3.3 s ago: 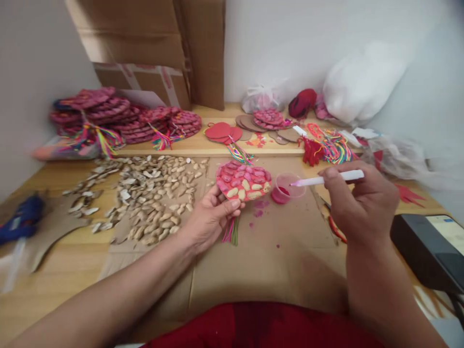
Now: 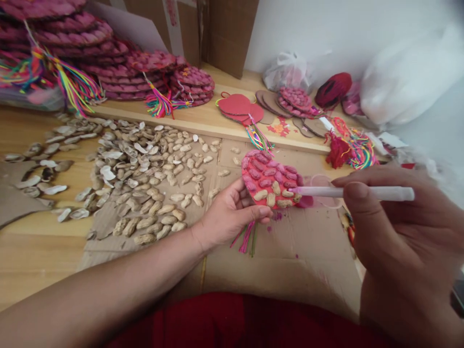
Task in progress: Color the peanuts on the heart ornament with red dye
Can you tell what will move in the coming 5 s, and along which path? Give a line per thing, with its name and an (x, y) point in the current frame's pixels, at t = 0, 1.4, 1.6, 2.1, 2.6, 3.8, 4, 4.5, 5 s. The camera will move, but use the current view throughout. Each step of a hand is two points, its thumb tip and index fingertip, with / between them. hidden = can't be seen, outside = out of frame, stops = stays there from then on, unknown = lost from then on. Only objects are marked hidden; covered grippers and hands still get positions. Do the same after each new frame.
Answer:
white marker pen with pink tip: hidden (332, 204) (325, 203) (327, 205) (330, 203) (341, 201) (337, 199) (347, 200) (344, 196)

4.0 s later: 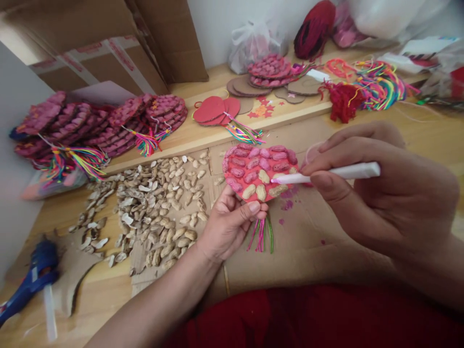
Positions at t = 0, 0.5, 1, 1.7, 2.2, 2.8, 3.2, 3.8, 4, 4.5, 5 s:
red heart ornament with peanut shells and tassel: (258, 172) (264, 172) (265, 174) (262, 173) (257, 175) (252, 189) (252, 193) (253, 191) (255, 190) (253, 191) (251, 191)
white marker pen with pink tip: (326, 175) (337, 173) (333, 168) (336, 169) (346, 175) (320, 197) (325, 195) (317, 198) (312, 201) (308, 210) (307, 216)
left hand: (268, 204)/(251, 188) (267, 206)/(254, 191) (263, 206)/(255, 188) (266, 207)/(258, 191) (260, 213)/(257, 204) (251, 228)/(251, 218) (247, 226)/(250, 219) (252, 231)/(253, 222) (256, 234)/(258, 224) (255, 231)/(258, 223) (251, 228)/(255, 215)
right hand: (311, 179)/(313, 171) (317, 175)/(318, 169) (322, 171)/(321, 166) (324, 171)/(319, 167) (331, 178)/(332, 166) (308, 204)/(305, 196) (306, 202)/(306, 193) (301, 206)/(300, 196) (297, 210)/(297, 203) (292, 219)/(292, 210) (295, 224)/(291, 217)

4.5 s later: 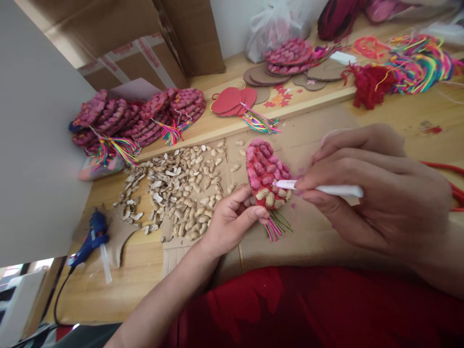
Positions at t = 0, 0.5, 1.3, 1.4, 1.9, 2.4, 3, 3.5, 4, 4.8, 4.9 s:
red heart ornament with peanut shells and tassel: (268, 174) (266, 174) (263, 173) (262, 174) (263, 173) (260, 170) (272, 177) (276, 179) stops
white marker pen with pink tip: (318, 188) (317, 192) (310, 190) (314, 190) (312, 191) (425, 120) (357, 140) (353, 143) (405, 147) (333, 182) (333, 185)
left hand: (268, 208)/(271, 203) (265, 206)/(268, 196) (261, 203)/(265, 188) (262, 204)/(265, 190) (261, 205)/(265, 188) (254, 198)/(256, 186) (261, 205)/(264, 194) (263, 207)/(267, 197) (260, 206)/(265, 194) (261, 207)/(269, 199) (262, 207)/(270, 197)
right hand: (303, 196)/(303, 187) (305, 199)/(302, 194) (303, 198)/(297, 193) (304, 197)/(299, 193) (303, 198)/(298, 193) (413, 118)/(412, 110) (348, 141)/(346, 140) (347, 140)/(346, 138) (374, 158)/(362, 154) (328, 187)/(319, 183) (328, 189)/(320, 187)

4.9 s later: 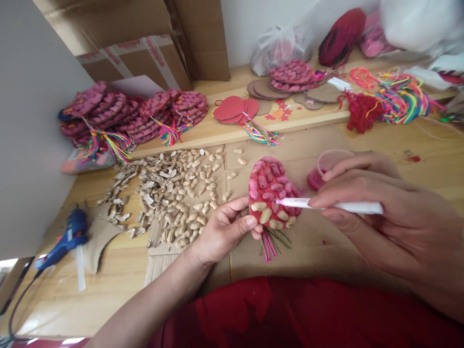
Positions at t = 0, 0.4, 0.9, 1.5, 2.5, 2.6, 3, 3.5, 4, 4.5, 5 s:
white marker pen with pink tip: (329, 205) (332, 202) (323, 207) (320, 197) (331, 199) (324, 202) (319, 204) (320, 200) (330, 202) (323, 204) (423, 154)
left hand: (257, 219)/(266, 209) (257, 220)/(265, 212) (260, 222)/(266, 211) (264, 226)/(267, 207) (260, 219)/(259, 212) (259, 218)/(259, 212) (262, 221)/(262, 217) (260, 220)/(263, 218) (256, 218)/(258, 211) (259, 218)/(261, 214) (256, 217)/(258, 210)
right hand: (324, 209)/(316, 206) (325, 206)/(317, 202) (317, 213)/(311, 208) (318, 203)/(312, 195) (320, 205)/(315, 196) (317, 209)/(312, 202) (313, 210)/(307, 202) (317, 205)/(310, 195) (323, 205)/(316, 199) (318, 208)/(309, 204) (410, 149)/(407, 148)

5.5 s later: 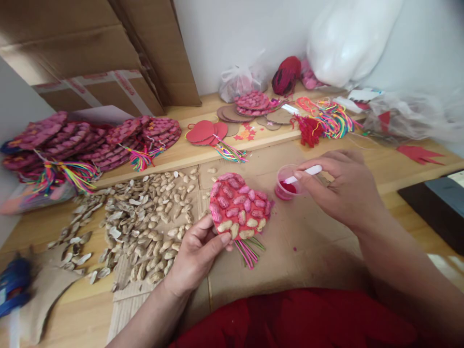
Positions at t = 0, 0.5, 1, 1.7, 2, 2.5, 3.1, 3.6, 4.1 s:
white marker pen with pink tip: (302, 175) (301, 176) (333, 171) (279, 220) (281, 223) (283, 216) (281, 210) (278, 215) (282, 219)
left hand: (232, 235)/(233, 225) (232, 236)/(234, 224) (229, 234)/(230, 221) (225, 233)/(228, 219) (223, 231)/(226, 220) (226, 234)/(228, 224) (229, 237)/(231, 228) (232, 240)/(232, 234) (233, 240)/(233, 236)
right hand: (298, 172)/(298, 171) (296, 175)/(296, 174) (327, 169)/(324, 167) (275, 225)/(268, 221) (277, 228)/(272, 225) (279, 218)/(271, 215) (280, 214)/(271, 209) (275, 220)/(267, 213) (274, 222)/(268, 218)

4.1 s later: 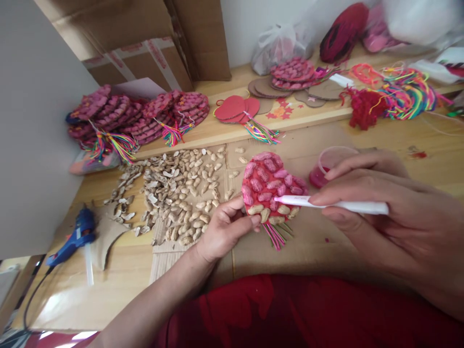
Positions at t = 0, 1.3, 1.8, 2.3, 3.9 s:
red heart ornament with peanut shells and tassel: (273, 189) (268, 185) (267, 184) stops
white marker pen with pink tip: (331, 204) (318, 212) (317, 214) (314, 219) (416, 153)
left hand: (262, 219)/(261, 216) (252, 210)/(253, 202) (252, 209)/(252, 201) (250, 207)/(249, 199) (254, 210)/(253, 203)
right hand: (317, 206)/(313, 201) (311, 216)/(304, 208) (316, 220)/(306, 209) (313, 222)/(302, 214) (404, 154)/(407, 142)

